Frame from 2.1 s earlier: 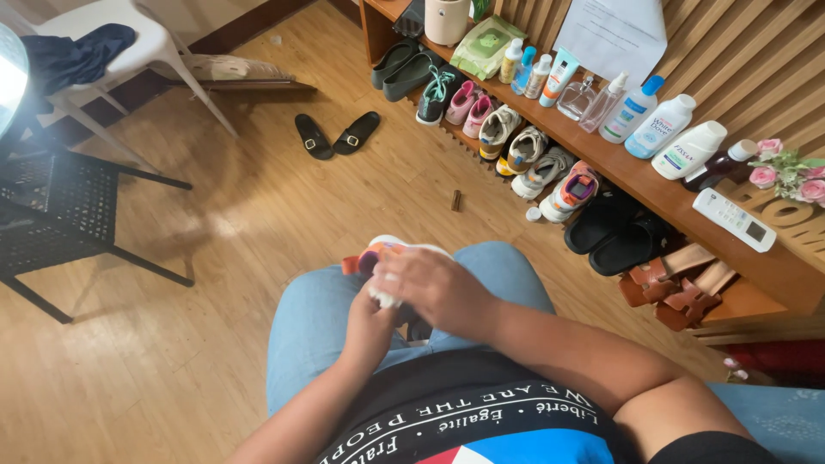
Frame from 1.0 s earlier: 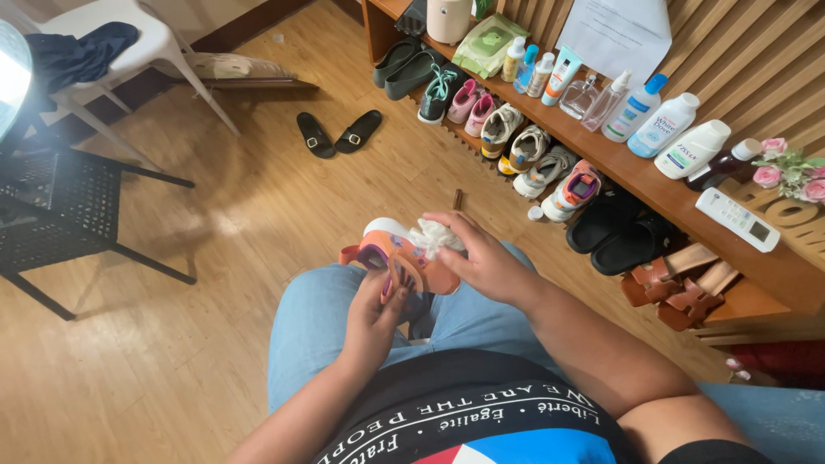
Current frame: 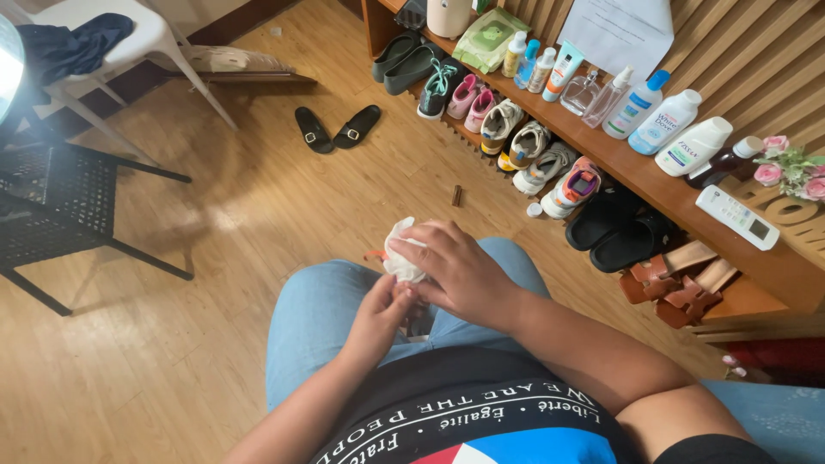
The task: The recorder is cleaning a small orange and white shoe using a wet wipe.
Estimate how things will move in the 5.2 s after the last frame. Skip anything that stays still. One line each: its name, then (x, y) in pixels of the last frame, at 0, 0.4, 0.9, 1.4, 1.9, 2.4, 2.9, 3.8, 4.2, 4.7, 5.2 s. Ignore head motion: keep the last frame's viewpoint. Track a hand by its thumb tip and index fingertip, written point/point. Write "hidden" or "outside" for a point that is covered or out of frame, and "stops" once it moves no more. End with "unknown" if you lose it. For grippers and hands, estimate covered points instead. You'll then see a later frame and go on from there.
small orange and white shoe: (394, 260) (398, 261) (377, 253) (367, 253) (386, 248) (388, 247) (398, 243) (390, 256) (386, 249) (403, 255) (397, 260)
crumpled white wet wipe: (404, 253) (415, 268) (414, 273) (410, 270) (435, 244) (434, 248) (447, 239) (397, 258) (401, 267) (388, 296) (390, 273)
left hand: (413, 291)/(413, 290) (399, 277)/(396, 284) (365, 264)/(369, 279) (346, 262)/(352, 270) (374, 265)/(388, 260) (392, 274)/(390, 262) (396, 285)/(396, 252) (401, 282)/(403, 277) (390, 275)/(392, 273) (399, 285)/(399, 281) (408, 291)/(407, 271)
right hand: (404, 284)/(392, 243) (424, 268)/(407, 259) (424, 280)/(404, 265) (422, 278)/(400, 266) (425, 252)/(419, 222) (427, 248)/(429, 224) (439, 231)/(441, 208) (405, 271)/(394, 251) (409, 274)/(387, 265) (398, 299)/(372, 292) (399, 297)/(371, 258)

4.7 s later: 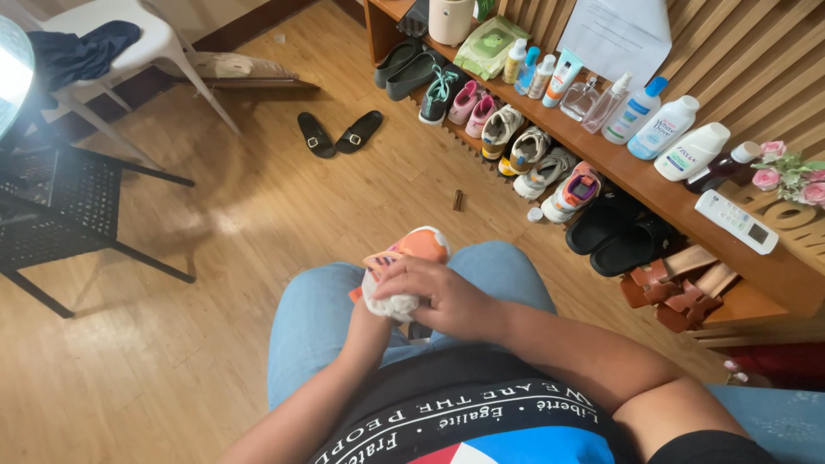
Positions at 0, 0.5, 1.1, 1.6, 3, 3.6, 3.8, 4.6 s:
small orange and white shoe: (404, 258) (397, 262) (389, 256) (396, 247) (393, 251) stops
crumpled white wet wipe: (388, 298) (391, 275) (420, 248) (400, 278) (410, 248) (409, 252) (402, 287) (403, 268)
left hand: (399, 287)/(399, 283) (408, 294)/(408, 273) (392, 275)/(396, 279) (381, 270)/(392, 273) (408, 286)/(407, 290) stops
right hand: (398, 301)/(372, 293) (400, 299)/(372, 260) (421, 258)/(405, 252) (400, 284)/(383, 273) (420, 256)/(401, 237) (410, 262)/(390, 244) (407, 280)/(392, 277) (411, 289)/(392, 248)

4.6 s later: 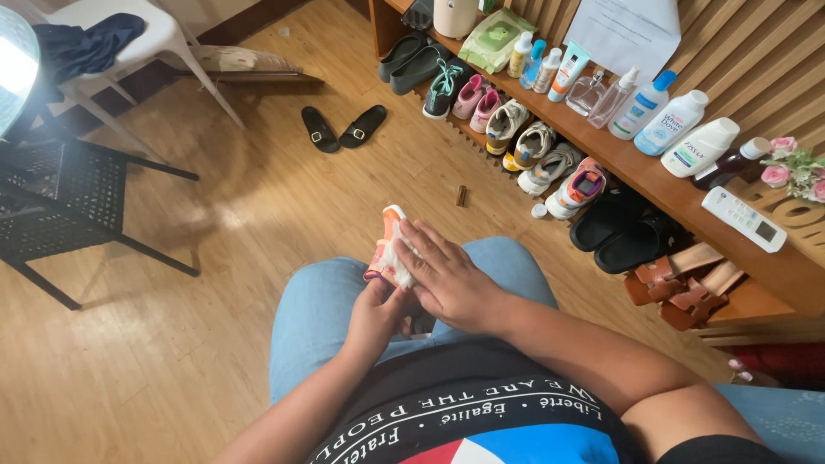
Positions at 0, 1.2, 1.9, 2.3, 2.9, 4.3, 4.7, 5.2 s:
small orange and white shoe: (391, 250) (395, 246) (403, 245) (407, 264) (396, 249) (376, 227) (384, 224) (376, 231)
crumpled white wet wipe: (404, 266) (395, 281) (403, 267) (411, 244) (415, 216) (443, 196) (401, 262) (434, 237)
left hand: (406, 285)/(406, 282) (407, 294)/(408, 291) (411, 296)/(410, 298) (417, 294)/(415, 296) (402, 290)/(385, 292) (381, 260)/(381, 261) (366, 255)/(376, 251) (414, 283)/(396, 265)
right hand: (412, 287)/(392, 245) (412, 277)/(396, 268) (411, 266)/(397, 262) (417, 252)/(405, 248) (418, 225)/(414, 218) (459, 214)/(434, 192) (419, 273)/(394, 268) (425, 257)/(417, 219)

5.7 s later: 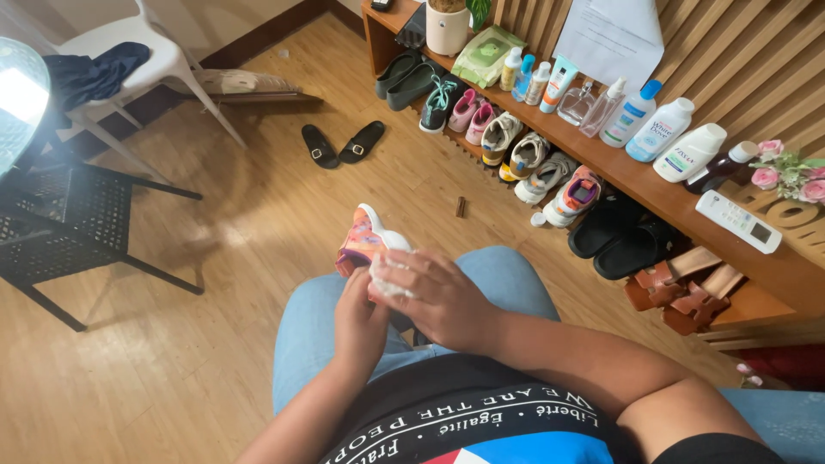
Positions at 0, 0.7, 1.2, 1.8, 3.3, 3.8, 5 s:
small orange and white shoe: (370, 241) (382, 257) (395, 267) (402, 286) (391, 262) (376, 272) (391, 262)
crumpled white wet wipe: (389, 277) (393, 270) (425, 274) hidden (435, 222) (391, 249) (425, 231)
left hand: (393, 284)/(391, 284) (372, 273)/(384, 277) (378, 268)/(388, 278) (438, 322)/(438, 324) (384, 276)/(396, 280) (370, 272)/(388, 278) (391, 280)/(395, 264)
right hand: (394, 301)/(374, 290) (407, 277)/(389, 272) (397, 302)/(389, 230) (401, 297)/(385, 253) (433, 211)/(437, 197) (395, 275)/(392, 242) (417, 233)/(410, 208)

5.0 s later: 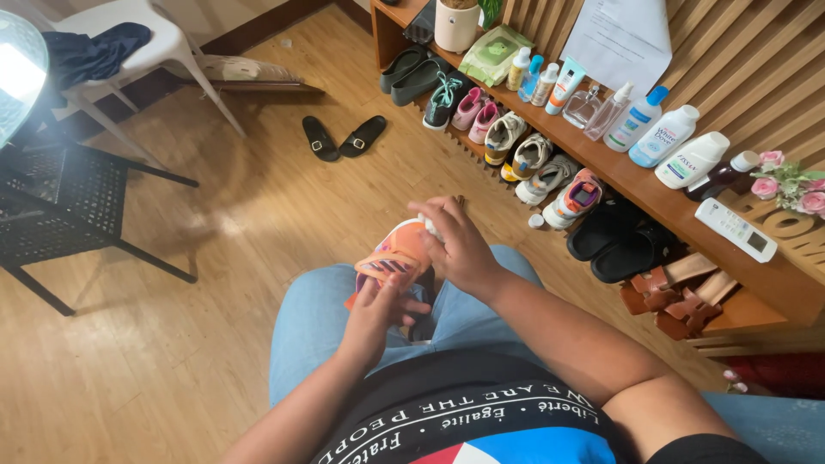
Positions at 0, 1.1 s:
right hand: (422, 231)/(415, 205) (425, 243)/(408, 228)

